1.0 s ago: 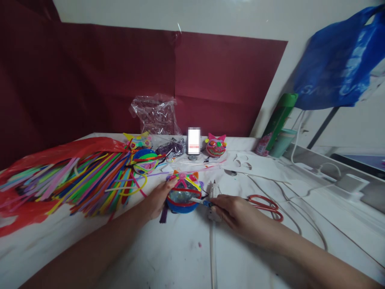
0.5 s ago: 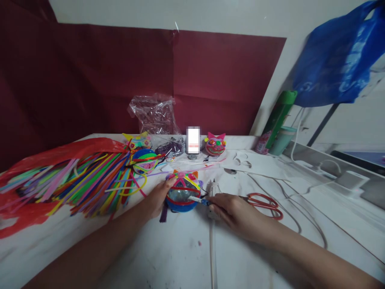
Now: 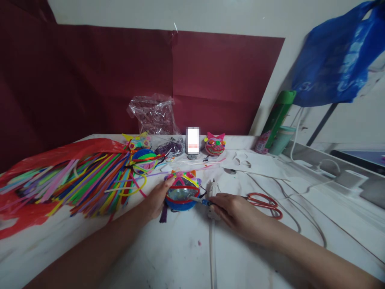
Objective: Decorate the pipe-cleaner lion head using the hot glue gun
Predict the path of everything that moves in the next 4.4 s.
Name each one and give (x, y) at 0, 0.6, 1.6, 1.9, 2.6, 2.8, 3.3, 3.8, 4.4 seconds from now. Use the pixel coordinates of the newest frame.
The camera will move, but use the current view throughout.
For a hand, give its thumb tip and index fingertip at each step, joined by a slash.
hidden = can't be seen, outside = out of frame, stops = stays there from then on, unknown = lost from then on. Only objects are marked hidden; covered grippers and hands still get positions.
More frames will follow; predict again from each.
thin blue-handled craft tool: (204, 201) (203, 201) (209, 200) (208, 202) (205, 196) (203, 198) (201, 192) stops
right hand: (213, 207)/(210, 213) (212, 207)/(209, 214) (219, 206)/(218, 215) (219, 208)/(216, 215) (213, 204)/(203, 197) (210, 205)/(198, 196) (209, 205)/(193, 195) (208, 207)/(191, 196) (207, 209)/(191, 197)

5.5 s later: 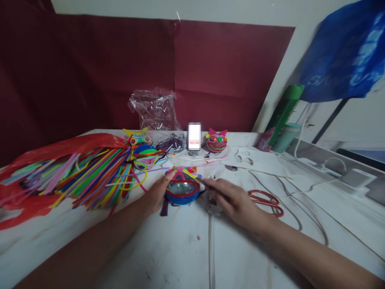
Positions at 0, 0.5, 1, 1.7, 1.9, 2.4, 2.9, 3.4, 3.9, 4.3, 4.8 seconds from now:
pipe-cleaner lion head with orange ears: (182, 187) (180, 183) (178, 179) (178, 179) (177, 180) (181, 179) (186, 179) (182, 180) (180, 178) (185, 183) (181, 180)
white hot glue gun: (212, 200) (212, 200) (212, 200) (212, 200) (212, 200) (212, 200) (212, 200) (212, 200) (212, 200) (222, 198) (224, 190)
thin blue-handled craft tool: (203, 184) (228, 184) (252, 185) stops
right hand: (216, 191)/(202, 179) (232, 174)/(227, 171) (193, 187)/(192, 188) (212, 169)/(213, 171) (228, 160)/(224, 159) (219, 171)/(212, 156) (197, 179)/(193, 169) (194, 186)/(191, 170) (215, 182)/(209, 178) (230, 206)/(226, 201) (226, 195)/(219, 189)

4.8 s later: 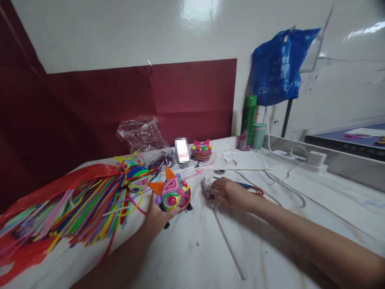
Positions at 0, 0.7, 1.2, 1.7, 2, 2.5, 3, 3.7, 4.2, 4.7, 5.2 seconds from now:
pipe-cleaner lion head with orange ears: (174, 193) (181, 199) (182, 199) (177, 199) (178, 200) (179, 200) (174, 195) (185, 205) (187, 207) (188, 204) (187, 203)
white hot glue gun: (211, 193) (214, 194) (214, 194) (214, 194) (214, 194) (214, 195) (233, 168) stops
left hand: (179, 206)/(166, 187) (180, 209)/(175, 191) (179, 206)/(176, 189) (179, 212)/(173, 190) (178, 213)/(174, 189) (179, 213)/(176, 192) (171, 202)/(167, 196) (187, 224)/(176, 188) (183, 209)/(177, 189) (179, 207)/(177, 189) unknown
right hand: (217, 198)/(210, 195) (186, 212)/(190, 192) (185, 214)/(191, 196) (189, 212)/(186, 193) (213, 179)/(215, 185) (227, 200)/(221, 197) (234, 171)/(236, 167) (190, 208)/(191, 190) (192, 213)/(192, 197) (194, 204)/(193, 195) (193, 201)/(192, 195)

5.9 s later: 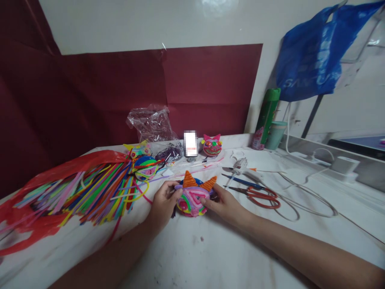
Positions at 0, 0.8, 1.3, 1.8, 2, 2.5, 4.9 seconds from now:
pipe-cleaner lion head with orange ears: (194, 197) (190, 194) (187, 193) (189, 196) (190, 195) (193, 197) (210, 199)
white hot glue gun: (242, 167) (242, 167) (242, 167) (242, 165) (242, 164) (275, 143) (253, 196)
left hand: (182, 189)/(179, 186) (185, 195)/(180, 182) (181, 189)/(174, 178) (186, 197)/(175, 178) (179, 190)/(176, 179) (178, 189)/(181, 185) (206, 185)/(208, 183)
right hand: (199, 198)/(201, 192) (216, 176)/(214, 171) unknown

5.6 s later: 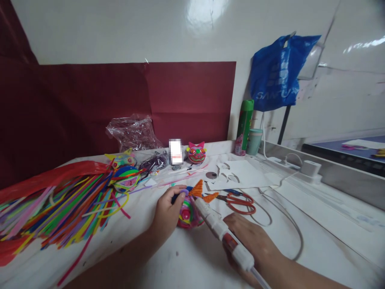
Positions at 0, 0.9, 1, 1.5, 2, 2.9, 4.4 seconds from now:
white hot glue gun: (220, 228) (219, 226) (218, 228) (219, 226) (217, 228) (228, 221) (238, 177)
right hand: (225, 239)/(223, 243) (220, 242)/(221, 242) (221, 242)/(221, 244) (220, 241)/(222, 243) (218, 239)/(221, 241) (219, 229)/(223, 232) (188, 191)/(189, 197)

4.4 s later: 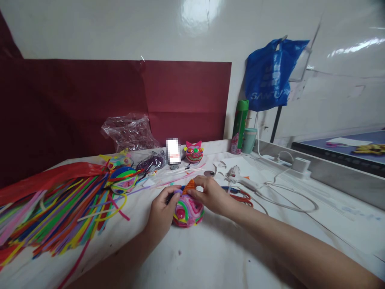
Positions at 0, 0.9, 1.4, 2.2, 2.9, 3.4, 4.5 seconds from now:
pipe-cleaner lion head with orange ears: (188, 207) (188, 208) (188, 207) (188, 207) (186, 203) (182, 199) (181, 195)
left hand: (179, 193)/(180, 192) (180, 193)/(182, 191) (180, 193)/(181, 192) (180, 193)/(181, 192) (185, 201)/(176, 183) (177, 193)/(175, 183) (177, 195)/(172, 183)
right hand: (189, 190)/(190, 196) (189, 192)/(189, 197) (188, 192)/(189, 198) (187, 192)/(191, 198) (188, 186)/(189, 181) (205, 193)/(201, 186) (191, 196)/(188, 185)

